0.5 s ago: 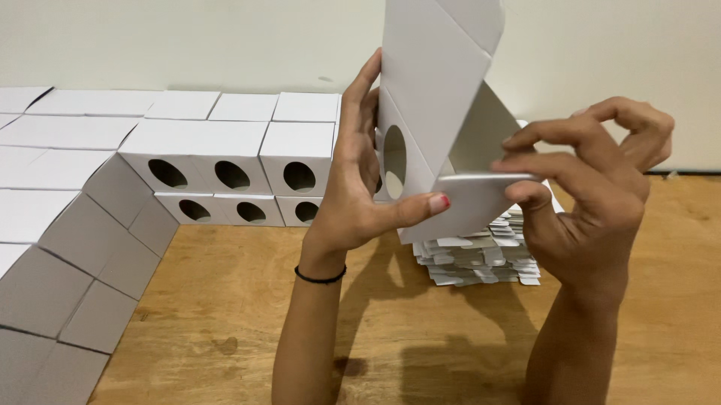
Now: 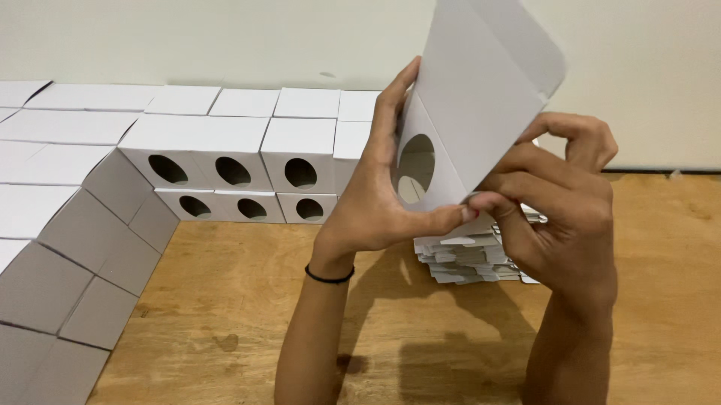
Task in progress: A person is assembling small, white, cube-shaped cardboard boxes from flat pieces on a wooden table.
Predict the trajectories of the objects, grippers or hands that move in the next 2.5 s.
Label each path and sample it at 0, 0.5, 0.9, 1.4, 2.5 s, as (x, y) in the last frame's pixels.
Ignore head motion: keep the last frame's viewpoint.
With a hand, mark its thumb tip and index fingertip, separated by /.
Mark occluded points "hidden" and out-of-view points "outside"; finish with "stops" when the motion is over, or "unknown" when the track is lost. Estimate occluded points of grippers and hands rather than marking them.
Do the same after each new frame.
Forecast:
white cardboard box with round hole: (462, 152) (483, 222) (479, 222) (479, 244) (455, 232)
left hand: (473, 216)/(418, 66) (441, 300)/(476, 136) (432, 285)/(478, 142) (428, 312)/(491, 166) (371, 244)/(433, 161)
right hand: (476, 187)/(477, 217) (530, 188)/(567, 116) (522, 204)/(517, 193) (511, 217)/(535, 206) (583, 339)/(544, 103)

